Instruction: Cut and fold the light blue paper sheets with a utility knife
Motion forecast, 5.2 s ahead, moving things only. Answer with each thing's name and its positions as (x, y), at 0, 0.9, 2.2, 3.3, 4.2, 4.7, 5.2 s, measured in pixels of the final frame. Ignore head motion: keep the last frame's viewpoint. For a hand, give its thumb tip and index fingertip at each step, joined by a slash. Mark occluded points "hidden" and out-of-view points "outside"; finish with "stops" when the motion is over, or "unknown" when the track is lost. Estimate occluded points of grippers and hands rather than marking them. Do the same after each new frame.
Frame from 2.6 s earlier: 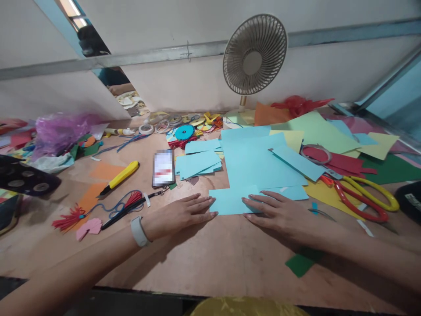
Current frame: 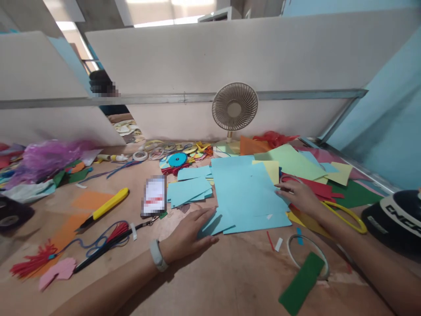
light blue paper strip: (262, 186) (198, 171) stops
black and orange utility knife: hidden hidden (270, 188) (248, 206) (246, 210) stops
left hand: (216, 240)/(218, 210) (217, 242)/(220, 213) (216, 237)/(211, 206) (215, 236)/(211, 204) (219, 241)/(219, 215) (209, 227)/(221, 216) (213, 237)/(223, 222)
right hand: (278, 190)/(273, 188) (203, 163)/(202, 159) (278, 199)/(275, 194) (248, 203)/(257, 209) (247, 214)/(245, 210) (247, 210)/(241, 206) (246, 214)/(240, 207)

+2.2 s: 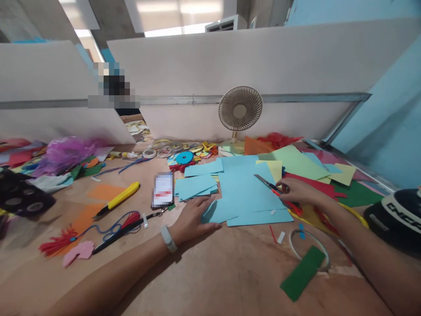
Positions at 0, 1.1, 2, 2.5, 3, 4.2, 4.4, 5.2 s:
black and orange utility knife: (273, 186) (251, 201) (250, 205) (249, 204) (247, 206) (248, 210) (249, 210) (245, 212)
left hand: (221, 228)/(217, 200) (220, 227)/(216, 199) (224, 232)/(224, 209) (215, 218)/(225, 209) (218, 228)/(228, 215) (218, 231)/(228, 212) stops
right hand: (281, 196)/(277, 191) (251, 198)/(260, 204) (250, 209)/(248, 205) (250, 204)/(244, 201) (249, 208)/(243, 203) (250, 211)/(243, 206) (252, 210)/(245, 207) (247, 214)/(241, 209)

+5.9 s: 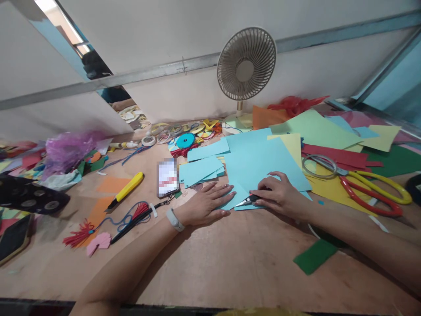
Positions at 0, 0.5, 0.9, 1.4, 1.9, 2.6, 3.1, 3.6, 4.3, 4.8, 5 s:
black and orange utility knife: (253, 199) (250, 202) (253, 195) (250, 198) (249, 201) (244, 205) (241, 207) (238, 210) (236, 214) (256, 179) (268, 169)
left hand: (229, 214)/(239, 194) (229, 214)/(238, 194) (232, 208)/(238, 190) (223, 206)/(232, 194) stops
right hand: (257, 200)/(250, 196) (254, 203)/(249, 198) (256, 197)/(251, 192) (253, 199)/(250, 194) (254, 200)/(250, 196) (248, 205)/(244, 200) (245, 208)/(242, 203) (244, 211)/(240, 206) (241, 214)/(239, 210) (258, 184)/(255, 179) (265, 167)/(268, 168)

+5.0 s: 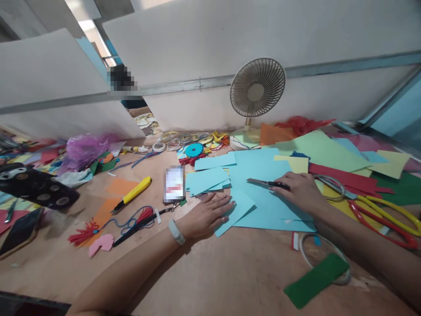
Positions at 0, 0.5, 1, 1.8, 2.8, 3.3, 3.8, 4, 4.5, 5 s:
folded light blue paper strip: (236, 211) (236, 212) (218, 163) (209, 178) stops
black and orange utility knife: (274, 185) (279, 190) (279, 190) hidden hidden (275, 188) (300, 170) (303, 170) (292, 170) (300, 174)
large light blue paper sheet: (264, 193) (264, 193) (264, 193) (264, 193) (264, 193) (264, 193) (264, 193) (264, 193) (282, 210) (274, 209)
left hand: (227, 219)/(237, 205) (230, 228)/(238, 206) (224, 218)/(221, 191) (224, 206)/(219, 207) (223, 205)/(216, 200) (246, 245)/(250, 212) (274, 231)/(269, 196) (275, 231)/(270, 198) (273, 231)/(271, 199) (273, 248)/(272, 199)
right hand: (272, 183)/(274, 184) (242, 201)/(241, 191) (233, 160)/(236, 153) (223, 167)/(224, 168) (226, 172)/(223, 170) (275, 190)/(271, 185) (291, 173)/(291, 170) (302, 168)/(304, 166) (281, 178)/(284, 177) (278, 181)/(281, 164)

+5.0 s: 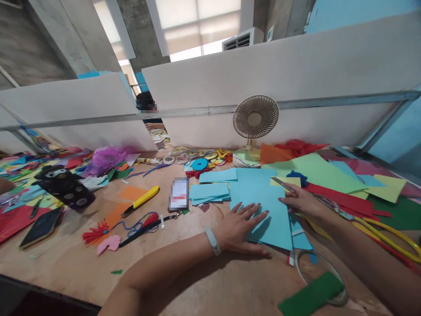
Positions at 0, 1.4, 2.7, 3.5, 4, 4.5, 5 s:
large light blue paper sheet: (263, 213) (247, 236) (252, 222) (253, 223) (253, 224) stops
left hand: (269, 260)/(268, 213) (227, 263)/(231, 255) (223, 231)/(216, 240) (223, 230)/(217, 239) (223, 230)/(217, 239) (222, 232)/(225, 227) (214, 238)/(238, 233)
right hand: (275, 196)/(279, 182) (265, 259)/(248, 259) (249, 282)/(237, 238) (248, 280)/(237, 241) stops

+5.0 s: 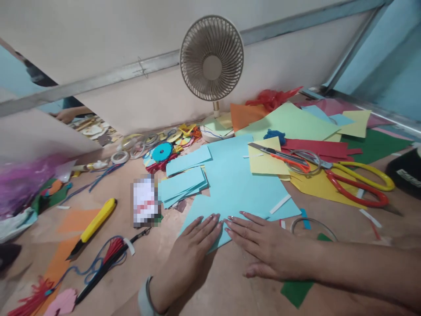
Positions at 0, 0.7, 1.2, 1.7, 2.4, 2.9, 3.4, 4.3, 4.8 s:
large light blue paper sheet: (237, 211) (239, 210) (238, 212) (238, 210) (238, 210) (238, 208) (229, 220) (231, 230) (228, 231)
left hand: (199, 241)/(224, 226) (209, 245)/(226, 227) (222, 251)/(240, 237) (227, 252)/(241, 235) (221, 259)/(233, 239) (193, 275)/(207, 255) (181, 265)/(186, 234) (207, 262)/(193, 205) (209, 263)/(192, 205)
right hand: (246, 277)/(226, 235) (262, 277)/(238, 232) (272, 270)/(251, 235) (272, 268)/(251, 237) (273, 267)/(251, 235) (286, 253)/(264, 225) unknown

